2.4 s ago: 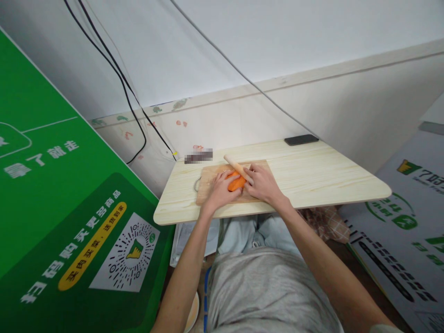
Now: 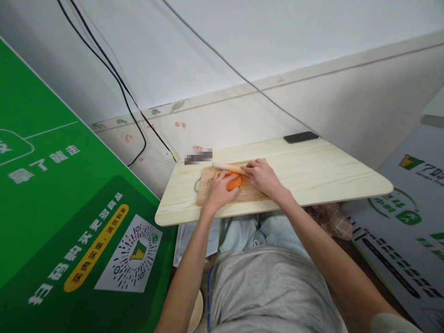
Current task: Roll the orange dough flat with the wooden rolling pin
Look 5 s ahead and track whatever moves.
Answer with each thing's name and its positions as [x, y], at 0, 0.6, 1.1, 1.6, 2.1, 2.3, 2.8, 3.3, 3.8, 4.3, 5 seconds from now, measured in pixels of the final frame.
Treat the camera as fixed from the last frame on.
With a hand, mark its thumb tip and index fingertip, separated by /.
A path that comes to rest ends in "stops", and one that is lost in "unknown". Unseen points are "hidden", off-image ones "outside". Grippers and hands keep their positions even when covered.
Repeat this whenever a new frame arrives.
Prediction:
left hand: [236, 186]/[239, 178] [234, 186]/[239, 178] [241, 184]/[231, 172] [240, 185]/[238, 177] stops

